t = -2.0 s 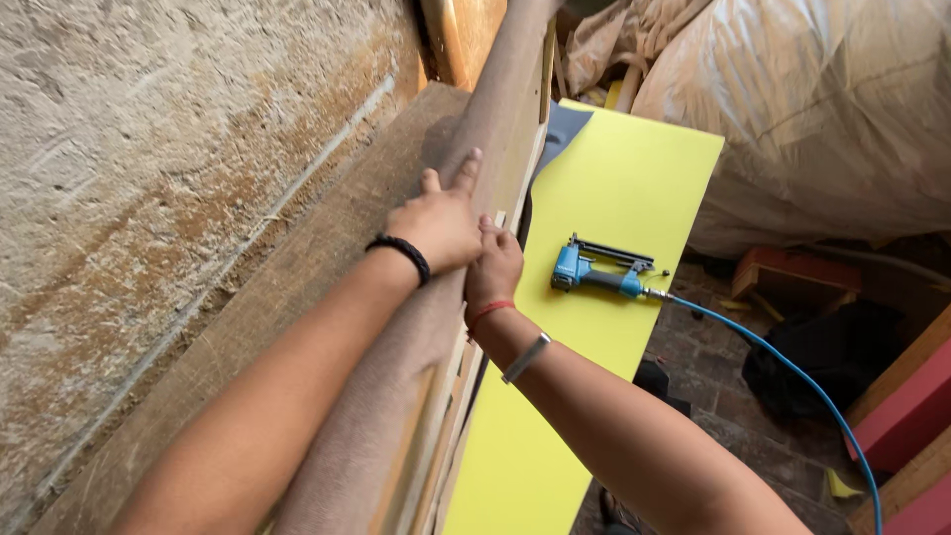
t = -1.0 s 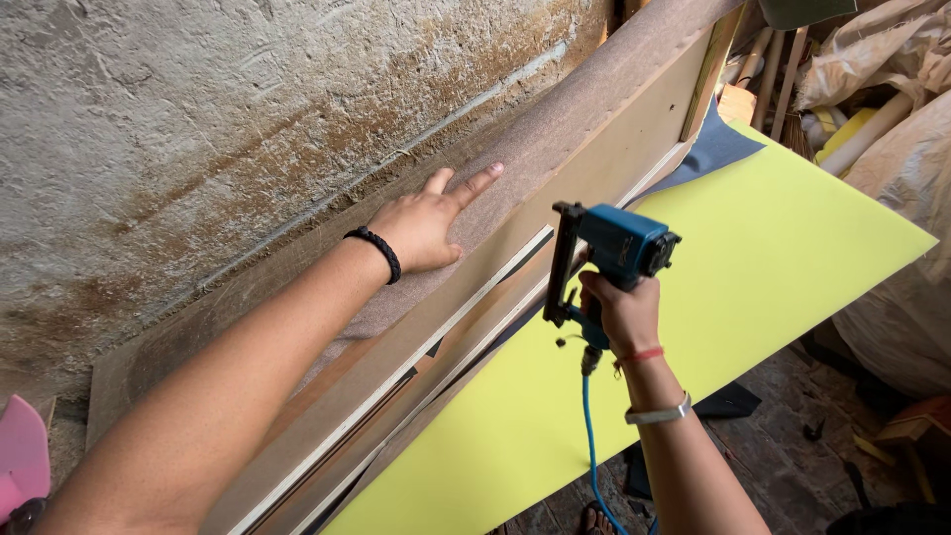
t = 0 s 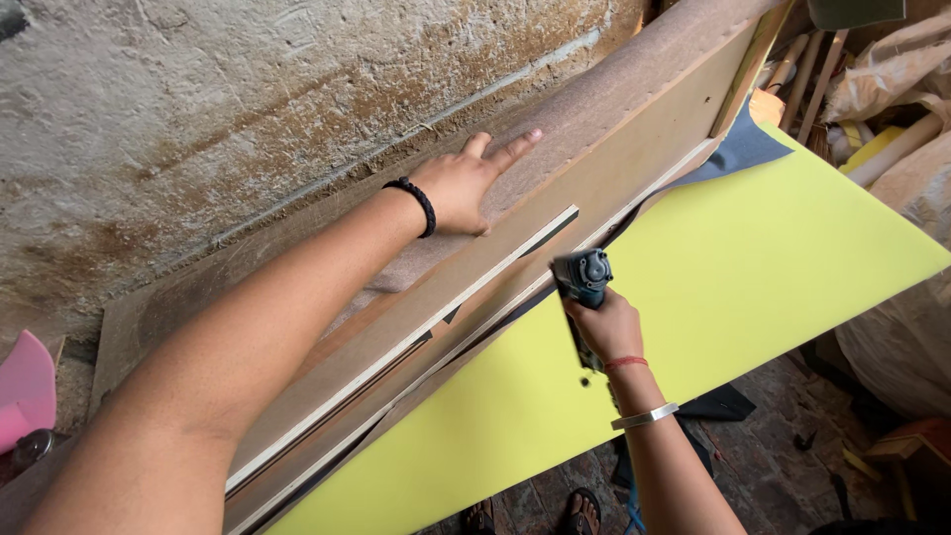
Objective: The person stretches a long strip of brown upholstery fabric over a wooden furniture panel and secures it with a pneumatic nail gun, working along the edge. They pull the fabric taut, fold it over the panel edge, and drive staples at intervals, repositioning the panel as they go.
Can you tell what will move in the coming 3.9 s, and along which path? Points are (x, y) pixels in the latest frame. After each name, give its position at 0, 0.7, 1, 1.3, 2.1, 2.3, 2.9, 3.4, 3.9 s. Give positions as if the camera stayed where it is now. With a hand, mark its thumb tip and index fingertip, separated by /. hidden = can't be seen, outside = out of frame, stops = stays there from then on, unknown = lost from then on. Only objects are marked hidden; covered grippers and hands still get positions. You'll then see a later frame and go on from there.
blue pneumatic nail gun: (585, 294) (614, 385) stops
wooden panel with brown fabric: (490, 256) (367, 371) (412, 378) (444, 343) (452, 330) (455, 325) (483, 316) (466, 332) (437, 347)
left hand: (481, 232)/(538, 133) (406, 325)/(440, 245) (430, 314)/(474, 253) (408, 292)/(473, 270) (387, 306)/(441, 274) (369, 413)/(402, 318) (537, 246)/(559, 185) (539, 258)/(590, 212) (314, 381)/(399, 308)
right hand: (569, 303)/(584, 298) (431, 334)/(428, 336) (503, 331)/(483, 311) (553, 323)/(540, 277) (529, 322)/(498, 315) (533, 327)/(505, 318) (523, 338)/(498, 320) (530, 333)/(502, 319) (544, 328)/(519, 313)

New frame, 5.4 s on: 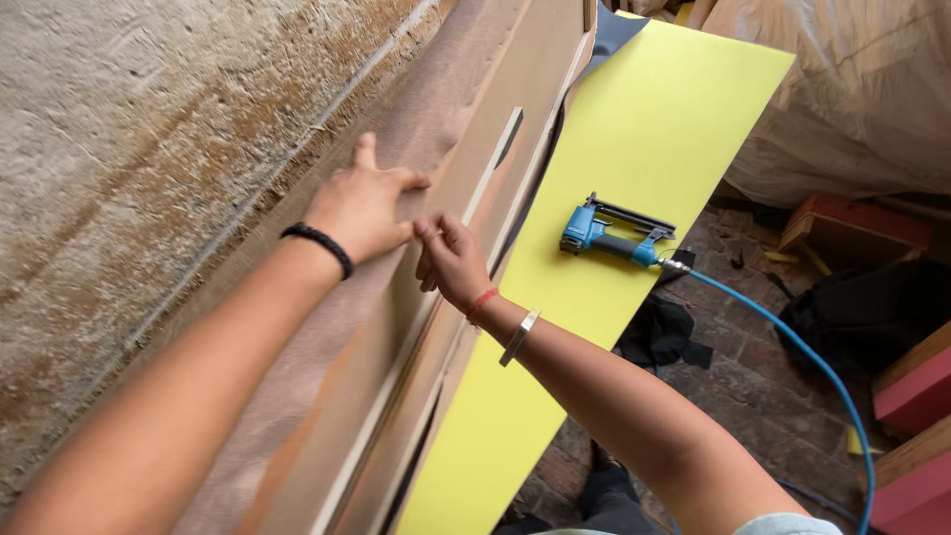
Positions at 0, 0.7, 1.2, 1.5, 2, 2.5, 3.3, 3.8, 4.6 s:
blue pneumatic nail gun: (612, 235) (508, 236) (491, 207) (484, 200) (520, 139) (494, 187) (602, 234) stops
wooden panel with brown fabric: (409, 282) (405, 256) (400, 259) (405, 229) (420, 223) (410, 245) (442, 184) (477, 104) (387, 211)
left hand: (408, 230)/(425, 182) (383, 243)/(407, 183) (425, 174)/(385, 96) (422, 108)/(410, 57) (431, 139)/(427, 55) (432, 126)/(428, 53) (453, 156)/(411, 94) (459, 179)/(425, 130) (374, 218)/(294, 237)
right hand: (425, 226)/(425, 244) (509, 275)/(503, 250) (479, 246)/(467, 223) (479, 239)/(464, 214) (503, 178)/(495, 162) (486, 225)/(477, 208) (541, 171)/(535, 151) (479, 16)/(480, 29) outside

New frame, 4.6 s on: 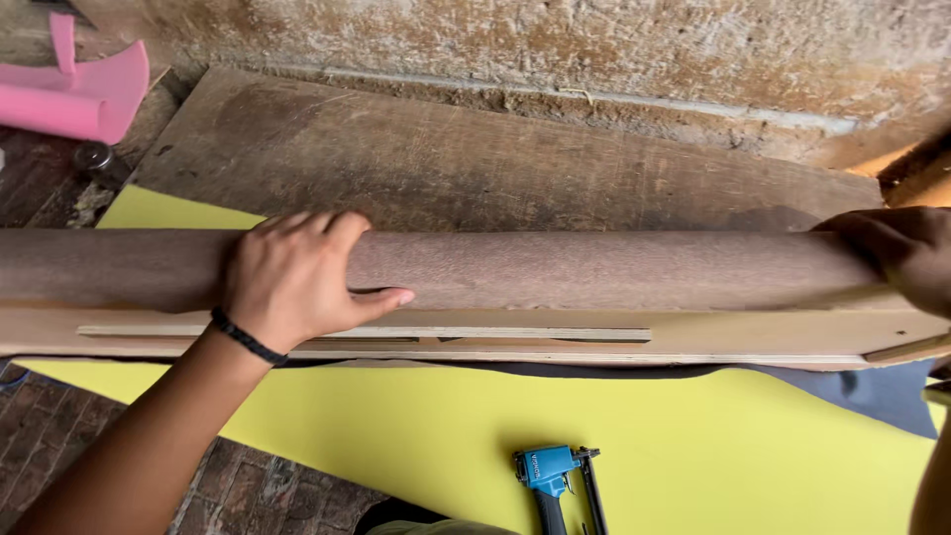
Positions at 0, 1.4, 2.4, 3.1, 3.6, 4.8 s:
blue pneumatic nail gun: (557, 483) (557, 483) (557, 483) (557, 483) (557, 483) outside
wooden panel with brown fabric: (438, 294) (225, 358) (355, 395) (326, 385) (334, 371) (313, 358)
left hand: (403, 298)/(353, 233) (119, 304)/(282, 284) (508, 443)/(612, 392) (372, 408)/(486, 353) (442, 437)/(531, 428) (266, 311)/(330, 311)
right hand: (813, 227)/(811, 240) (331, 395)/(323, 365) (384, 477)/(408, 413) (394, 466)/(412, 415) (394, 441)/(388, 402) (544, 506)/(587, 513)

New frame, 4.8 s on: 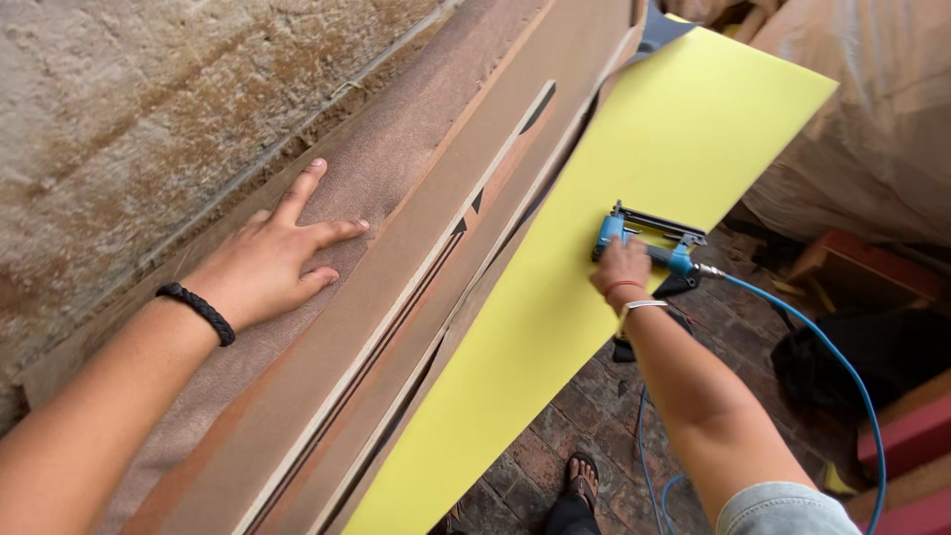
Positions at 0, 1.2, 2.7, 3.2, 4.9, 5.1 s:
blue pneumatic nail gun: (645, 242) (448, 258) (438, 285) (577, 250) (548, 270) (548, 270)
wooden panel with brown fabric: (394, 267) (351, 286) (343, 318) (415, 227) (278, 359) (248, 378)
left hand: (331, 277)/(368, 225) (388, 120)/(385, 86) (409, 161)/(420, 87) (401, 176)/(357, 125) (173, 330)/(158, 369) (86, 406)/(78, 427)
right hand: (597, 269)/(615, 239) (440, 279)/(443, 268) (424, 308)/(427, 289) (549, 263)/(555, 243) (416, 51)/(429, 50) (347, 110)/(372, 105)

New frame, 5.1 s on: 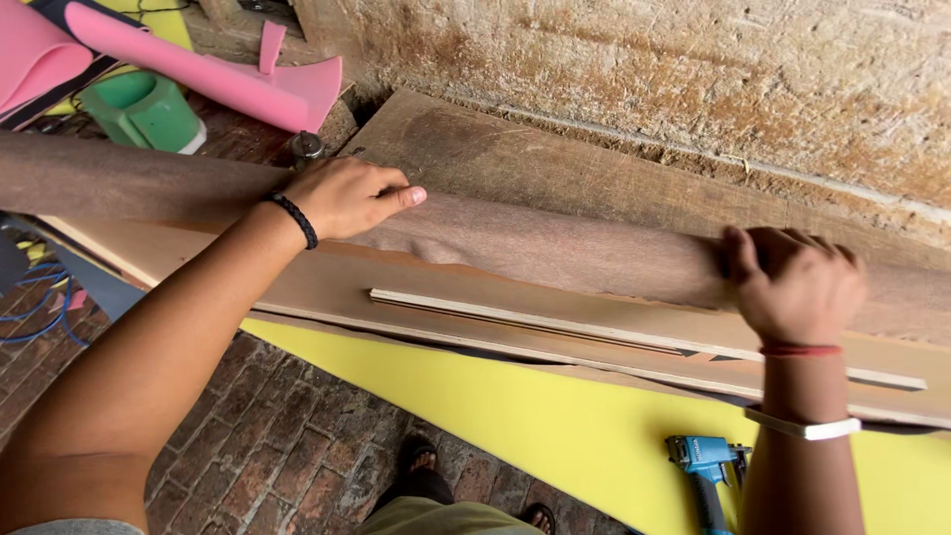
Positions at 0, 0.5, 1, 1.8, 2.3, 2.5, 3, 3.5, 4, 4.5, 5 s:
wooden panel with brown fabric: (475, 275) (405, 265) (378, 291) (408, 336) (504, 356) (510, 363) (469, 357) (485, 355) (484, 350) (461, 327) (522, 341)
left hand: (426, 198)/(407, 193) (359, 243)/(410, 195) (370, 258)/(423, 199) (366, 244)/(444, 310) (589, 310)/(643, 335) (704, 395)/(781, 374) (497, 355)/(567, 324) (577, 325)/(632, 336) (658, 354)/(738, 345) (524, 353)/(571, 369) (467, 307)/(526, 309)
right hand: (738, 233)/(756, 247) (541, 245)/(579, 234) (484, 301)/(475, 299) (497, 390)/(520, 365) (629, 443)/(642, 398) (615, 452)/(629, 407) (592, 448)/(612, 395) (585, 422)/(577, 390) (585, 408)/(569, 378) (595, 392)/(587, 366) (643, 448)/(670, 460)

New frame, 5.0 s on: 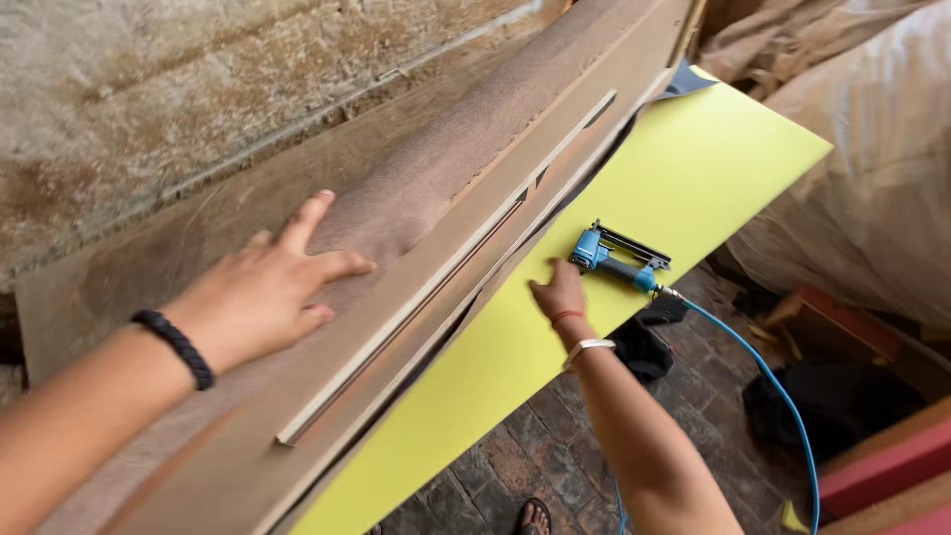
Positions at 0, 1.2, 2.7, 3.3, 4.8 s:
blue pneumatic nail gun: (615, 259) (404, 335) (429, 317) (557, 291) (556, 294)
wooden panel with brown fabric: (394, 290) (307, 356) (344, 341) (393, 280) (509, 237)
left hand: (328, 317)/(369, 267) (318, 322)/(361, 252) (406, 200)/(446, 159) (416, 208)/(378, 153) (487, 320)/(488, 219)
right hand: (526, 279)/(543, 268) (401, 353)/(417, 354) (413, 336)/(418, 331) (542, 312)/(536, 285) (484, 226)/(486, 214)

